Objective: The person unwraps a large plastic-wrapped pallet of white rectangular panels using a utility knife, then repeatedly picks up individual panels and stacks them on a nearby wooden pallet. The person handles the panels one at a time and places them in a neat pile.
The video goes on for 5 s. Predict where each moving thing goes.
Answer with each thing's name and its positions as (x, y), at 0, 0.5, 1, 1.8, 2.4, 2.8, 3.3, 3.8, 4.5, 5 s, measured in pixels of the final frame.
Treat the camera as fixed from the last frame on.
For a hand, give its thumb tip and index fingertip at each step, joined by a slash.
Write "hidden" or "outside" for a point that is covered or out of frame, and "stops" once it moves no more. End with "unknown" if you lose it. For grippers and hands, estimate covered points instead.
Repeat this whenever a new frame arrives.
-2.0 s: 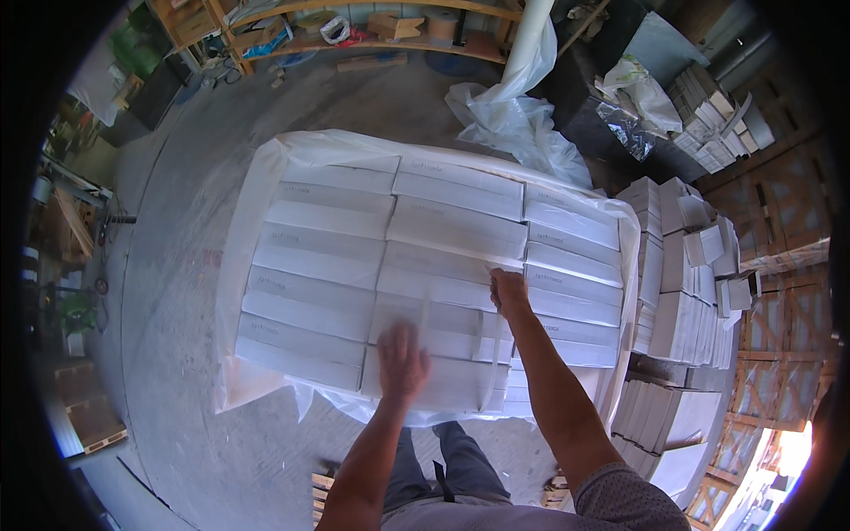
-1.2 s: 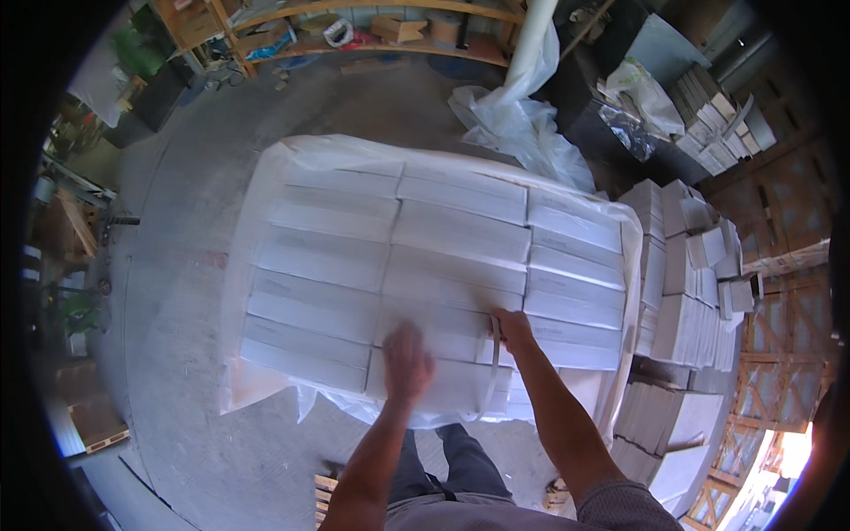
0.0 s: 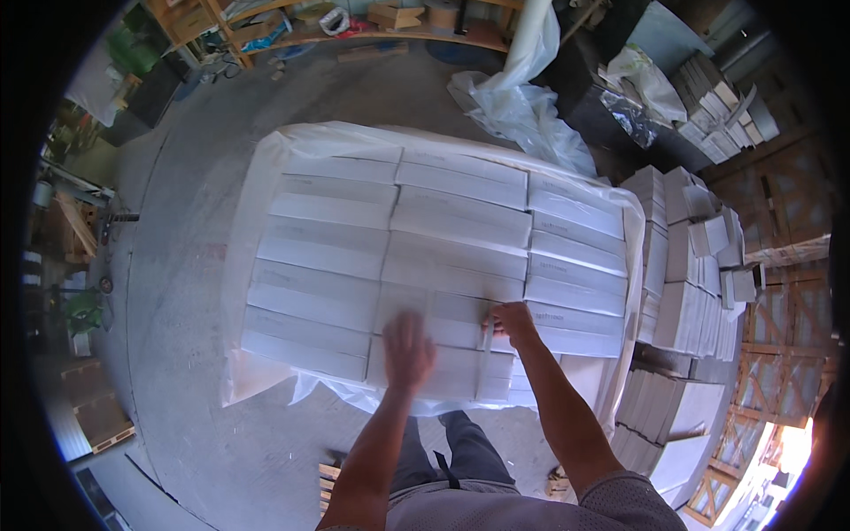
left hand: (431, 341)/(420, 318) (428, 340)/(418, 318) (438, 348)/(421, 324) (430, 341)/(422, 321) (427, 339)/(422, 320) (423, 341)/(423, 322) (416, 338)/(421, 321) (407, 331)/(418, 317) (382, 335)/(375, 316) (475, 435)/(468, 428)
right hand: (493, 310)/(489, 315) (455, 299)/(458, 290) (476, 282)/(463, 295) (472, 297)/(469, 308) (461, 309)/(454, 319) (453, 307)/(446, 316) (456, 318)/(455, 324) (483, 478)/(482, 480) (451, 515)/(446, 516) (514, 524)/(508, 522)

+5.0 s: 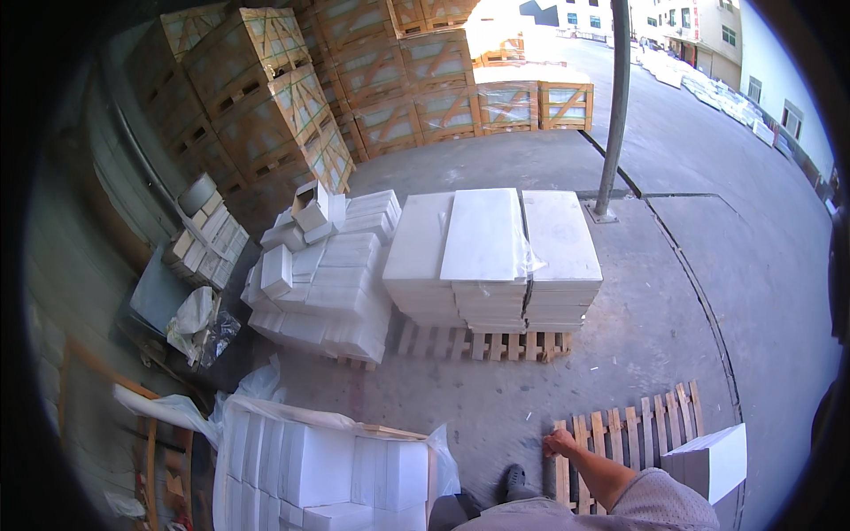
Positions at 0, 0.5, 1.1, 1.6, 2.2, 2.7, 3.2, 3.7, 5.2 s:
left hand: (415, 514)/(415, 516) (425, 447)/(425, 452) (459, 404)/(457, 409) (482, 398)/(476, 405) (573, 298)/(569, 304) (603, 306)/(598, 312) (656, 279)/(648, 285) (703, 270)/(699, 272) (739, 443)/(737, 441)
right hand: (547, 441)/(545, 449) (556, 479)/(551, 484) (532, 517)/(525, 519) (612, 450)/(605, 451) (623, 433)/(616, 434) (646, 409)/(639, 411) (707, 372)/(703, 372) (679, 362)/(676, 360) (704, 430)/(699, 425)

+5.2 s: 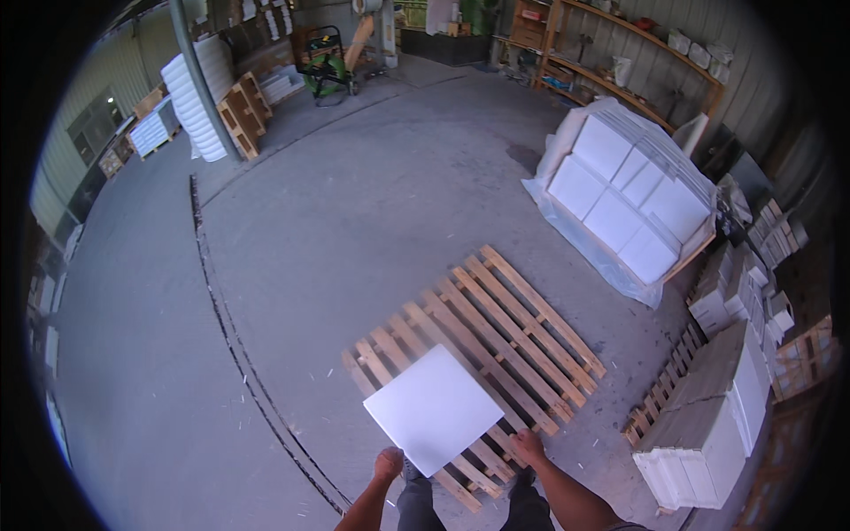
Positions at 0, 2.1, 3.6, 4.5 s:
white rectangular cardboard box: (433, 408) (439, 455) (506, 505) (664, 499)
left hand: (400, 451)/(399, 455) (392, 459)/(395, 459) (455, 473)/(466, 476) (651, 457)/(644, 452)
right hand: (512, 436)/(519, 438) (486, 434)/(478, 436) (573, 492)/(560, 492) (694, 515)/(692, 508)

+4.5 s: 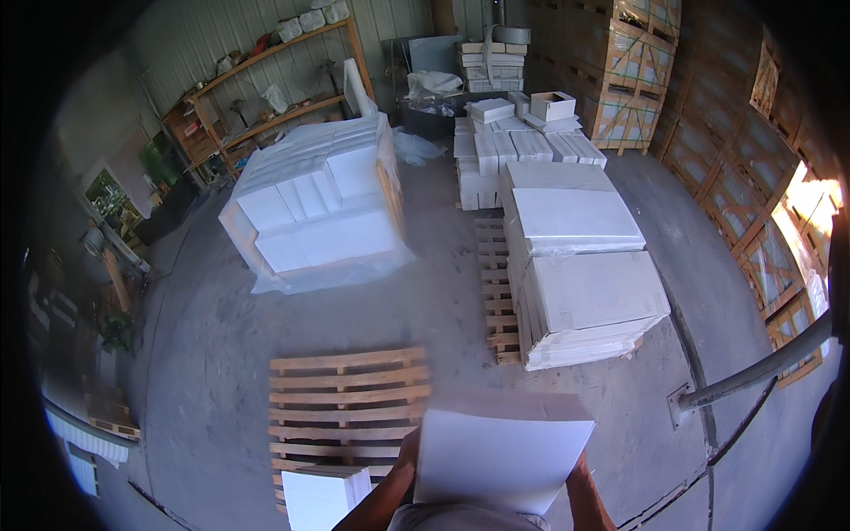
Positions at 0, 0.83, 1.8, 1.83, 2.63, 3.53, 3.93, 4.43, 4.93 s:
white rectangular cardboard box: (498, 454) (440, 287) (362, 224) (357, 223) (345, 204) (351, 214) (355, 214) (359, 220) (360, 207)
left hand: (436, 436)/(434, 432) (393, 307)/(392, 306) (333, 246)/(335, 251) (328, 244)/(331, 249) (312, 215)/(318, 222) (333, 223)/(335, 231) (336, 227)/(337, 236) (334, 250)/(336, 258) (337, 236)/(339, 243)
right hand: (565, 435)/(557, 427) (497, 259)/(486, 265) (402, 198)/(396, 201) (399, 198)/(394, 200) (381, 195)/(378, 199) (384, 218)/(383, 222) (386, 221)/(385, 225) (386, 226)/(385, 231) (391, 215)/(390, 218)

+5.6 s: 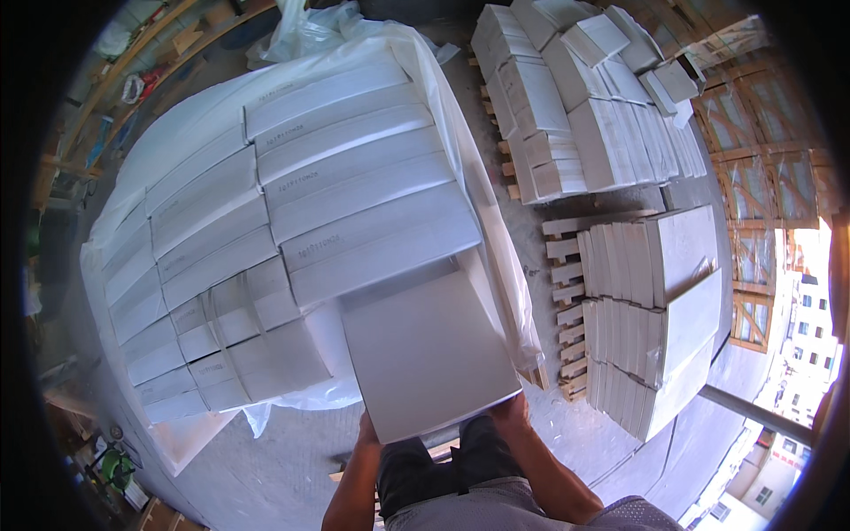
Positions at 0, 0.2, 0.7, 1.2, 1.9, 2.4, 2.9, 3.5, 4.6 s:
white rectangular cardboard box: (429, 356) (428, 355) (430, 353) (421, 342) (399, 297) stops
left hand: (386, 402)/(390, 394) (380, 399)/(386, 395) (383, 396)/(391, 392) (346, 380)/(359, 374) (394, 392)/(403, 391) (377, 450)/(380, 447) (376, 445)/(383, 443) (385, 418)/(380, 416) (463, 476)/(465, 472)
right hand: (511, 383)/(499, 374) (510, 388)/(497, 385) (521, 342)/(532, 339) (529, 338)/(535, 343) (524, 334)/(530, 341) (519, 327)/(525, 331) (513, 329)/(522, 327) (518, 321)/(525, 323) (507, 294)/(517, 289)

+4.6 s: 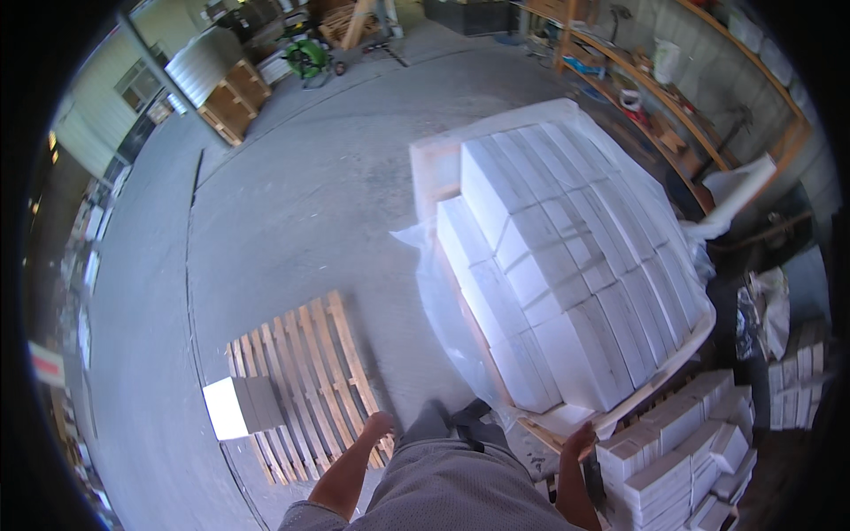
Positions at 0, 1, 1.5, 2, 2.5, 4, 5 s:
left hand: (392, 419)/(395, 422) (383, 501)/(391, 501) outside outside outside outside (212, 441)/(215, 442)
right hand: (590, 421)/(585, 431) (487, 395)/(494, 402) (444, 412)/(454, 414) (387, 453)/(398, 454) (332, 485)/(343, 484) (290, 513)/(296, 518) (276, 501)/(278, 504)

